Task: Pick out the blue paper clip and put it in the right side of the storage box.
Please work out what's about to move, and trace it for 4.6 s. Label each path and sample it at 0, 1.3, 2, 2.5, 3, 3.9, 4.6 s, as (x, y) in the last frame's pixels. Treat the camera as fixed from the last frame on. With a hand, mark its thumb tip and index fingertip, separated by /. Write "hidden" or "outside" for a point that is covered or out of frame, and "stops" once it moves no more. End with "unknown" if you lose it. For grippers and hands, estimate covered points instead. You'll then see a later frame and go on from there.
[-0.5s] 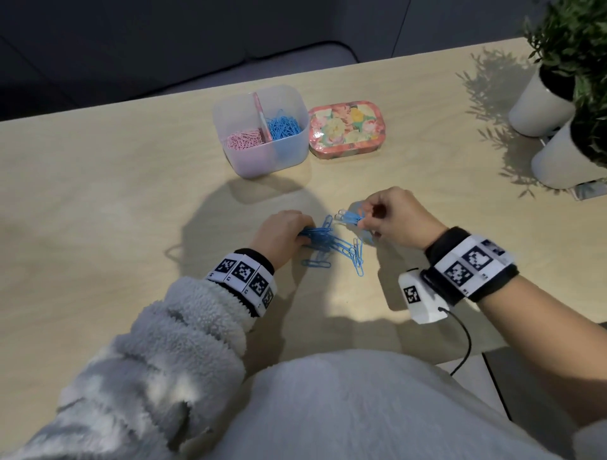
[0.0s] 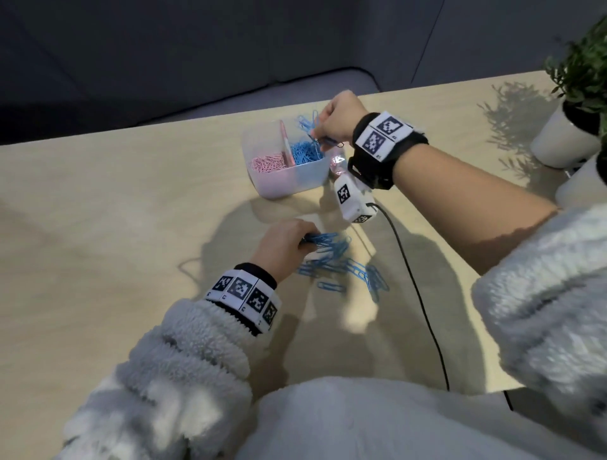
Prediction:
large bunch of blue paper clips: (341, 264) (341, 264) (336, 263) (337, 264) (359, 226) hidden hidden
a few blue paper clips: hidden hidden hidden hidden (331, 264) hidden (327, 132)
left hand: (315, 243)/(317, 236) (312, 269)/(302, 245) (331, 279)/(329, 249) (323, 261)/(323, 258) (317, 262)/(321, 257) (304, 156)/(304, 149) (333, 129)/(324, 121)
right hand: (309, 135)/(315, 131) (371, 291)/(379, 269) (334, 278)/(335, 247) (348, 256)/(345, 258) (359, 223)/(359, 219) (369, 167)/(365, 175) (384, 258)/(385, 257)

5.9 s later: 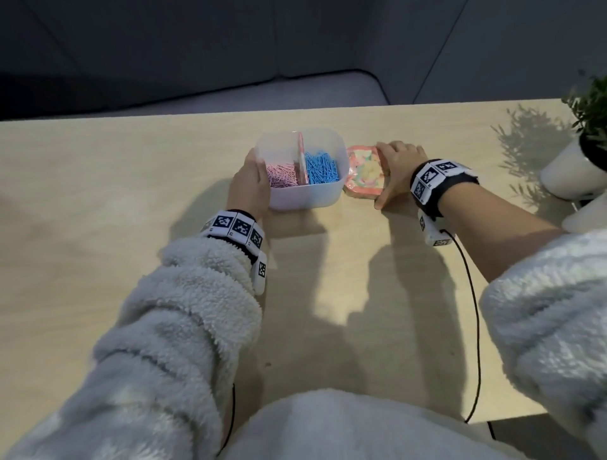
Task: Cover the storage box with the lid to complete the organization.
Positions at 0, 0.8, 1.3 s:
floral lid: (370, 171) (299, 175) (313, 174)
left hand: (260, 155)/(262, 145) (259, 151)/(276, 166) (275, 153)/(275, 154)
right hand: (374, 210)/(380, 149) (306, 214)/(298, 143) (348, 151)/(339, 153)

